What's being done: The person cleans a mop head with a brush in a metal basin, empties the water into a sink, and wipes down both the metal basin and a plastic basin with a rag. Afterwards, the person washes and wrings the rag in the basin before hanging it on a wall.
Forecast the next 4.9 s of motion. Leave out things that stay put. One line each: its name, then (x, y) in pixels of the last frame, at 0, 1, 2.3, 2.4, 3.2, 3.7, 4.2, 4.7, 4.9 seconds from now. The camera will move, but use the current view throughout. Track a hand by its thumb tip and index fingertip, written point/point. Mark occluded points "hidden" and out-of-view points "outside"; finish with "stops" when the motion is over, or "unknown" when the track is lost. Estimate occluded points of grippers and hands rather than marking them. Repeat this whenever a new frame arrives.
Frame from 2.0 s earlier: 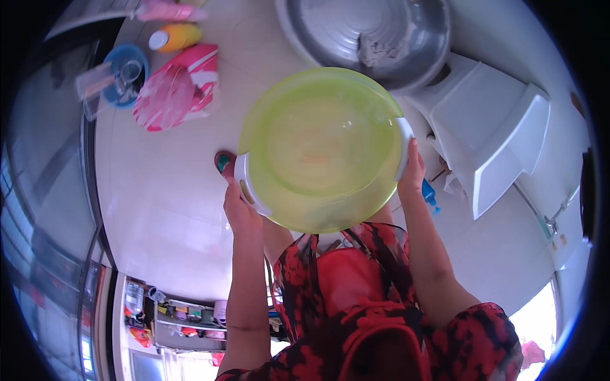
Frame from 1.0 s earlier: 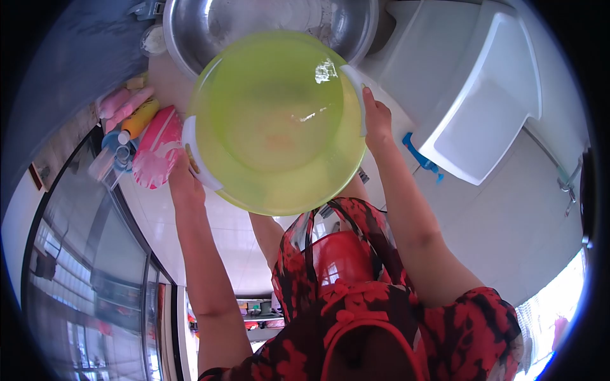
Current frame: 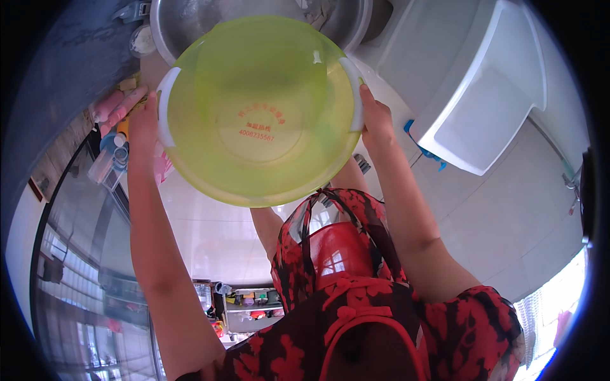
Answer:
green plastic basin: (260, 110) (247, 72) (215, 37) (213, 20) (232, 6) (222, 11) outside outside outside
light gray rag: (315, 12) hidden hidden hidden (291, 25) (232, 16) outside outside outside
left hand: (152, 91)/(153, 103) (137, 68)/(143, 62) (128, 51)/(119, 49) (143, 53)/(123, 49) (195, 16)/(172, 11) (167, 30)/(151, 21) (181, 18)/(164, 5) (171, 12)/(162, 2) (182, 13)/(172, 1)
right hand: (364, 86)/(354, 98) (341, 62)/(344, 66) (310, 60)/(307, 58) (305, 58)/(307, 51) (291, 28)/(291, 21) (230, 35)/(224, 29) outside outside outside

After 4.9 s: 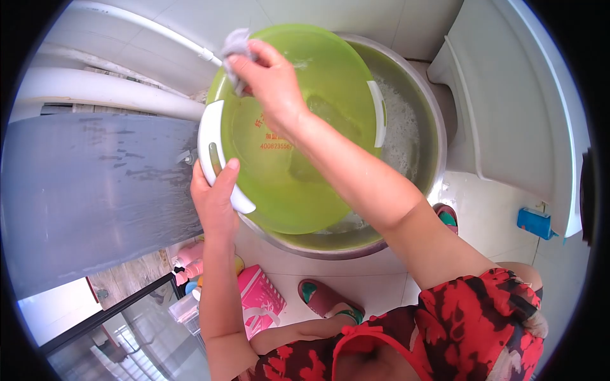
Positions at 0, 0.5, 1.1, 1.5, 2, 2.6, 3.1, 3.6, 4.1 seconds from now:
green plastic basin: (291, 130) (279, 146) (285, 166) (315, 146) (310, 138) (299, 163) (266, 155) (277, 165) (271, 151)
light gray rag: (237, 57) (310, 219) (257, 55) (359, 44) (357, 135) (387, 119) (312, 90) (243, 75) (284, 64)
left hand: (226, 160)/(217, 147) (181, 151)/(196, 141) (225, 159)/(230, 158) (254, 163)/(239, 162) (305, 133)/(297, 105) (248, 173)/(244, 119) (199, 136)/(214, 109) (224, 173)/(222, 134) (225, 185)/(215, 136)
right hand: (228, 71)/(229, 60) (338, 238)/(330, 238) (282, 50)/(278, 47) (360, 39)/(355, 48) (368, 156)/(361, 152) (378, 138)/(379, 123) (325, 147)/(323, 118) (230, 76)/(236, 60) (255, 63)/(264, 62)

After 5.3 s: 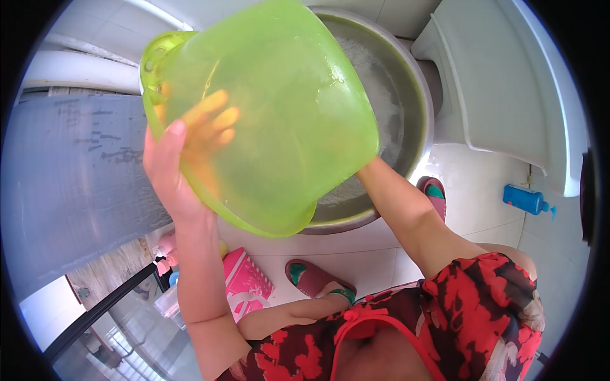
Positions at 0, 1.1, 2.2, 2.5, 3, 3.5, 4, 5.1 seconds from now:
green plastic basin: (257, 119) (291, 66) (233, 101) (230, 100) (229, 101) (234, 103) stops
light gray rag: hidden (351, 127) (317, 60) (327, 108) (230, 60) (312, 57) (336, 84) (278, 96)
left hand: (176, 120)/(174, 88) (294, 146)/(262, 100) (162, 158)/(157, 139) (159, 157)/(154, 141) (157, 155)/(153, 141) (160, 161)/(156, 145) stops
right hand: (333, 102)/(316, 97) (311, 145)/(367, 120) (317, 48)/(310, 48) (322, 133)/(326, 97) (219, 120)/(203, 69) (320, 47)/(314, 57) (335, 82)/(332, 83) (271, 142)/(251, 119)

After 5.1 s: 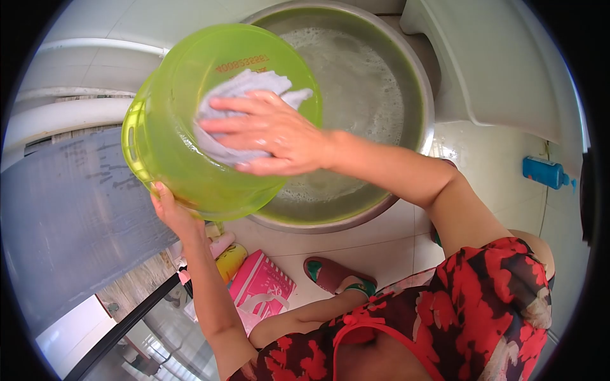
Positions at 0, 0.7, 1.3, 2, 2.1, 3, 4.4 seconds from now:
green plastic basin: (221, 122) (224, 123) (222, 121) (224, 121) (223, 123) (244, 113) (252, 123)
light gray rag: (243, 112) (322, 59) (264, 44) (197, 107) (189, 75) (322, 164) hidden
left hand: (159, 183)/(159, 170) (159, 188)/(161, 174) (160, 182)/(159, 169) (158, 179)/(160, 167) (159, 180)/(161, 167) (188, 187)/(190, 174) (173, 190)/(178, 179)
right hand: (244, 159)/(222, 141) (311, 54)/(316, 52) (266, 59)/(263, 69) (221, 163)/(230, 157) (194, 122)/(203, 116) (348, 122)/(328, 119) (303, 77)/(296, 87)

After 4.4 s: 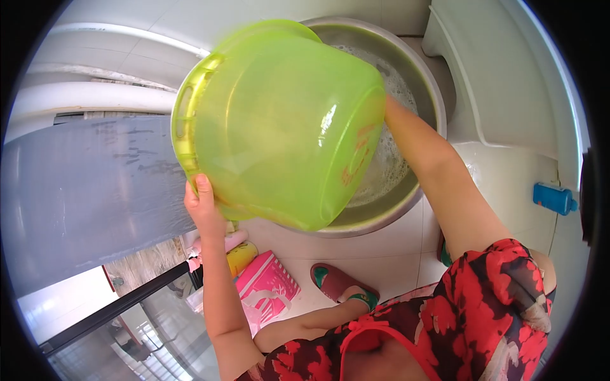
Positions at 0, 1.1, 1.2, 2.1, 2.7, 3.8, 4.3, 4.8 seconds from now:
green plastic basin: (278, 126) (281, 130) (281, 130) (277, 114) (272, 118) (313, 149) (291, 145) (302, 142)
light gray rag: hidden (234, 50) (237, 55) (240, 86) (256, 119) (403, 72) (328, 125) (277, 182)
left hand: (199, 176)/(205, 168) (216, 154)/(223, 152) (213, 158)/(221, 152) (192, 157)/(221, 152) (181, 139)/(212, 121) (261, 200)/(272, 193) (212, 164)/(187, 150) (237, 175)/(222, 151)
right hand: (328, 90)/(321, 99) (238, 75)/(227, 68) (240, 97)/(227, 87) (261, 167)/(252, 157) (259, 190)/(252, 182) (397, 50)/(391, 52) (337, 135)/(320, 125) (294, 188)/(284, 186)

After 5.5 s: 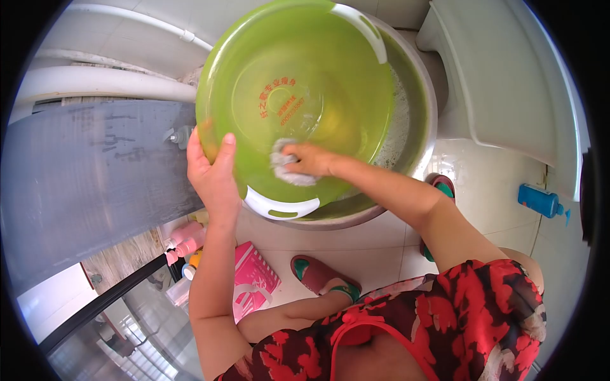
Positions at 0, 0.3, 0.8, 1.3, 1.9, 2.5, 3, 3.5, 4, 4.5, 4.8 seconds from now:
green plastic basin: (295, 107) (292, 101) (295, 106) (300, 112) (278, 115) (282, 122) (303, 113) (193, 204) (191, 76) (199, 41) (125, 98)
light gray rag: (291, 163) (225, 147) (215, 116) (297, 194) (356, 52) (363, 56) (347, 137) (327, 214) stops
left hand: (222, 137)/(211, 120) (173, 149)/(200, 117) (184, 140)/(211, 112) (200, 126)/(207, 118) (200, 136)/(191, 130) (215, 149)/(206, 145) (285, 223)/(270, 225) (254, 251)/(234, 270) (166, 242)/(142, 238) (153, 258)/(147, 275) (96, 296)/(82, 296)
right hand: (289, 168)/(287, 156) (219, 149)/(231, 127) (213, 115)/(225, 100) (313, 219)/(298, 190) (363, 56)/(366, 46) (370, 52)/(372, 44) (391, 62)/(388, 55) (374, 28)/(369, 22) outside outside outside

